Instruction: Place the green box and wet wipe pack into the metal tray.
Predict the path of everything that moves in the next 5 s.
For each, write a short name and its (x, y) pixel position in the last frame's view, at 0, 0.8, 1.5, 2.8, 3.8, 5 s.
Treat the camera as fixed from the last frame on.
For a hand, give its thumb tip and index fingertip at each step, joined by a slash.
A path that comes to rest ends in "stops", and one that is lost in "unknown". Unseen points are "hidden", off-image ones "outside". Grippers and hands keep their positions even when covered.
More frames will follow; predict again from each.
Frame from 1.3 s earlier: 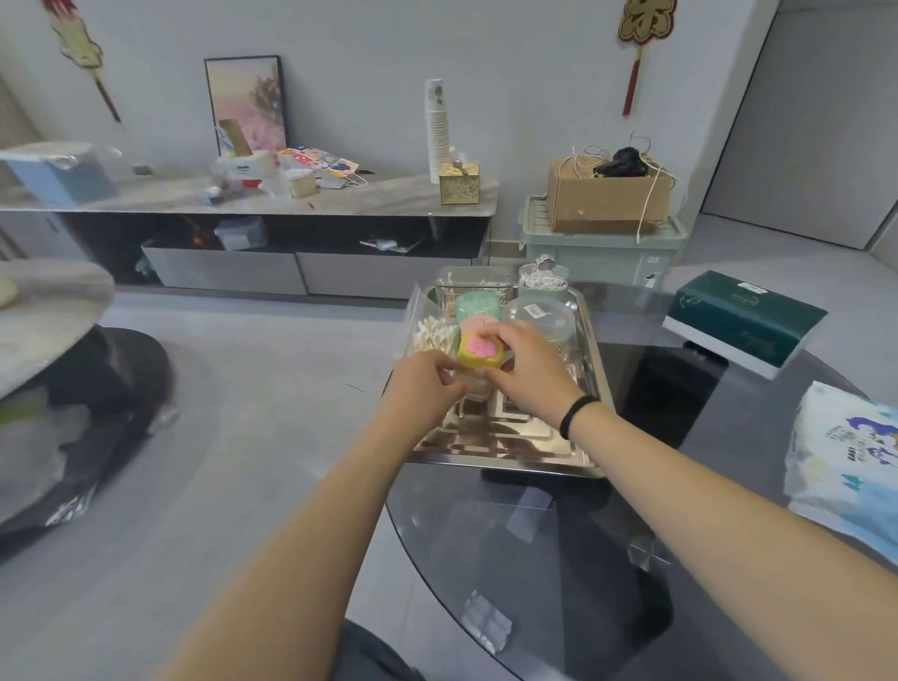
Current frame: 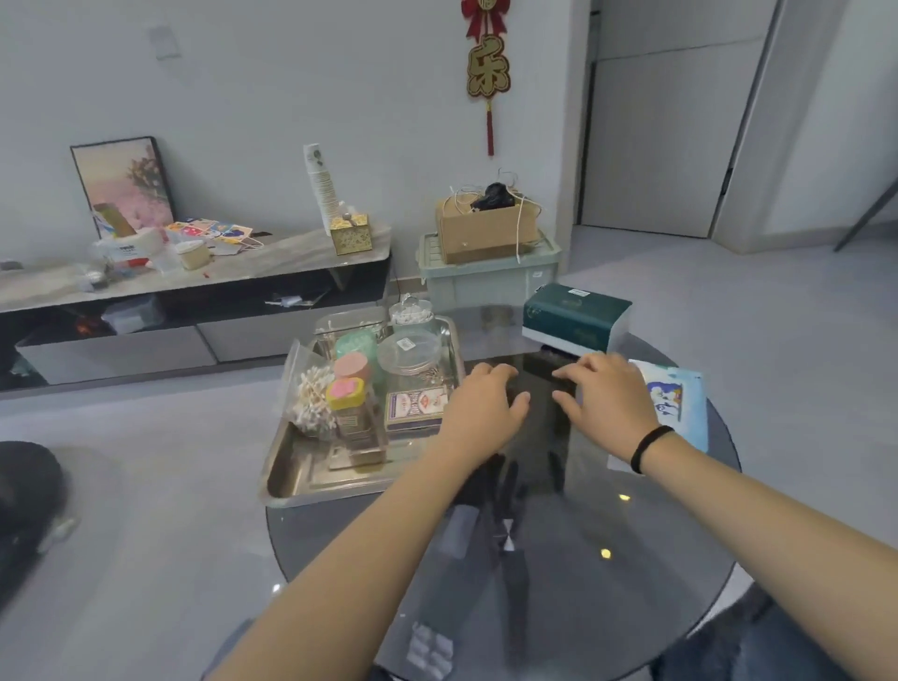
dark green box: (577, 317) (586, 323) (513, 321) (338, 459) (557, 412) (557, 412)
white and blue wet wipe pack: (668, 407) (629, 416) (605, 409) (369, 391) (343, 407) (541, 362)
metal tray: (368, 414) (368, 414) (368, 414) (368, 414) (368, 414) (551, 384)
left hand: (526, 390)/(512, 365) (580, 343)/(583, 285) (525, 342)/(508, 270) (319, 430)/(285, 354) (278, 379)/(278, 377) (509, 352)/(490, 358)
right hand: (550, 389)/(555, 366) (606, 421)/(617, 363) (595, 426)/(586, 357) (355, 415)/(341, 348) (342, 351)/(356, 337) (583, 342)/(576, 358)

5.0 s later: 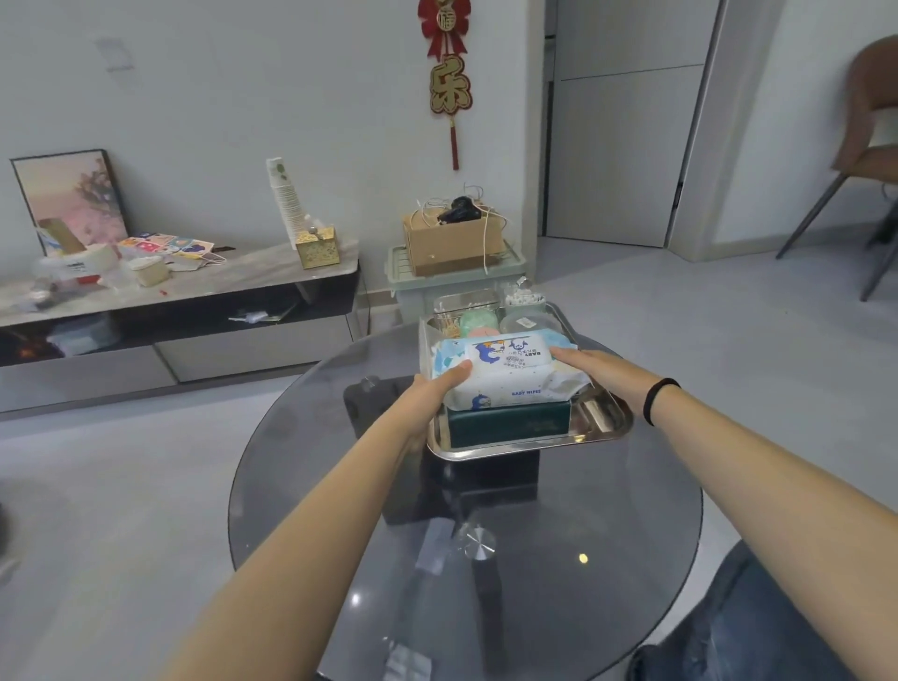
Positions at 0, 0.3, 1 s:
white and blue wet wipe pack: (508, 369) (529, 368) (532, 366)
metal tray: (519, 390) (538, 389) (539, 386)
left hand: (476, 360)/(459, 368) (493, 363)/(482, 370) (467, 312)/(422, 315)
right hand: (546, 348)/(542, 364) (569, 348)/(561, 365) (571, 307)/(568, 285)

